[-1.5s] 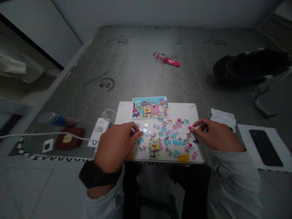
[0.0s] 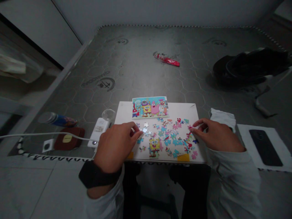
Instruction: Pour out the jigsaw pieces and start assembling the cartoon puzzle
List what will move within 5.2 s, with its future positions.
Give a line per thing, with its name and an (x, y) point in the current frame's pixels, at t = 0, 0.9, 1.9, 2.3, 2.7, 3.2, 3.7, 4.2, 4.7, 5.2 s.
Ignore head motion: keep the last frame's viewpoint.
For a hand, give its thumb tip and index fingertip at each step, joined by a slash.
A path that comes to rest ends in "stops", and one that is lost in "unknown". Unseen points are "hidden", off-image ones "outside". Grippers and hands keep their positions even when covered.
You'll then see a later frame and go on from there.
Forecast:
red and green jigsaw piece: (188, 139) (188, 139) (187, 137) (185, 132) stops
right hand: (191, 128)/(195, 128) (190, 131)/(195, 131) (187, 137)/(192, 137) (186, 131)/(190, 134) (186, 130)/(189, 133) (186, 130)/(190, 134) (188, 129)/(190, 133) stops

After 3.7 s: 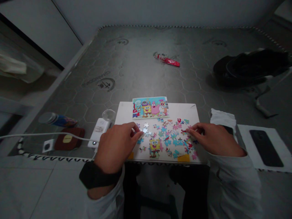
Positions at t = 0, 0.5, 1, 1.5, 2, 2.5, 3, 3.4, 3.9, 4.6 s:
left hand: (141, 133)/(137, 134) (140, 133)/(137, 134) (140, 133)/(137, 134) (140, 133)/(137, 134) (140, 133)/(137, 134) (140, 133)/(137, 134) (140, 133)/(137, 134) (140, 133)/(136, 134) (131, 132)/(130, 134) (120, 129)/(118, 132)

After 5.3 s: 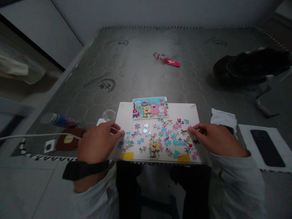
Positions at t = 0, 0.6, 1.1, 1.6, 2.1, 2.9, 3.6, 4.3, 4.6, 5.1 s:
light blue jigsaw piece: (130, 144) (131, 143) (133, 140) (133, 141) (156, 139) (160, 141) (160, 140) (161, 141) (161, 141) (163, 143)
left hand: (122, 131)/(119, 132) (131, 145)/(126, 146) (130, 142)/(132, 139) (131, 143)/(129, 144) (153, 138)/(154, 139) (157, 142)/(156, 142) (156, 142)/(159, 140) (157, 143)/(160, 140) (155, 142)/(159, 139) (158, 143)/(159, 144)
right hand: (190, 129)/(192, 133) (189, 129)/(191, 133) (189, 129)/(191, 133) (189, 129)/(191, 132) (163, 143)/(164, 144) (162, 140)/(163, 144) (161, 144)/(163, 147) (163, 148)/(163, 148) (163, 146)/(164, 149) (160, 147)/(165, 152)

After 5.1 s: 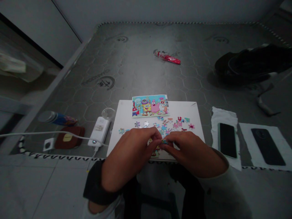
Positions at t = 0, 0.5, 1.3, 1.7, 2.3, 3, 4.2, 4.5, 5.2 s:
light blue jigsaw piece: (163, 141) (161, 138) (161, 136) (161, 136) (165, 137) (160, 139) (148, 137) stops
left hand: (159, 142)/(160, 142) (158, 138)/(158, 141) (157, 136)/(157, 139) (156, 136)/(155, 140) (150, 143)/(143, 146) (156, 139)/(157, 140) (143, 137)/(145, 135) (144, 136)/(145, 134) (146, 139)/(145, 136)
right hand: (160, 146)/(166, 151) (162, 141)/(163, 142) (162, 140)/(163, 141) (164, 137)/(164, 139) (166, 136)/(167, 140) (161, 140)/(160, 141) (158, 143)/(163, 142) (156, 146)/(160, 143) (156, 146)/(160, 143)

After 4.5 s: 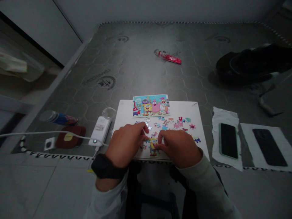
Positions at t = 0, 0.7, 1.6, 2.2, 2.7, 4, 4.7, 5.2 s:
left hand: (144, 136)/(145, 134) (146, 139)/(146, 136) (146, 138)/(145, 139) (146, 136)/(144, 137) (141, 132)/(139, 133) (142, 137)/(142, 137) stops

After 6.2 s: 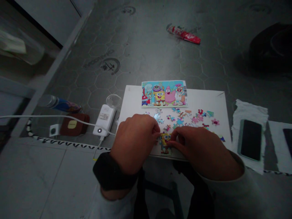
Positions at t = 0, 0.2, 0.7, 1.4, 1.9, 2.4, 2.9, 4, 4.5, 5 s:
dark blue jigsaw piece: (222, 139) (222, 139) (222, 139) (222, 139) (222, 139) (218, 134) (217, 133) stops
left hand: (156, 133)/(155, 134) (157, 133)/(156, 134) (155, 125)/(151, 126) (146, 118)/(143, 120) (145, 118)/(145, 118) (147, 118)/(146, 118) (148, 118)/(148, 119) (148, 118)/(148, 119) (146, 121)/(148, 117) (145, 124)/(149, 120)
right hand: (171, 141)/(174, 143) (171, 142)/(175, 144) (194, 130)/(200, 131) (220, 121)/(225, 125) (218, 132)/(223, 130) stops

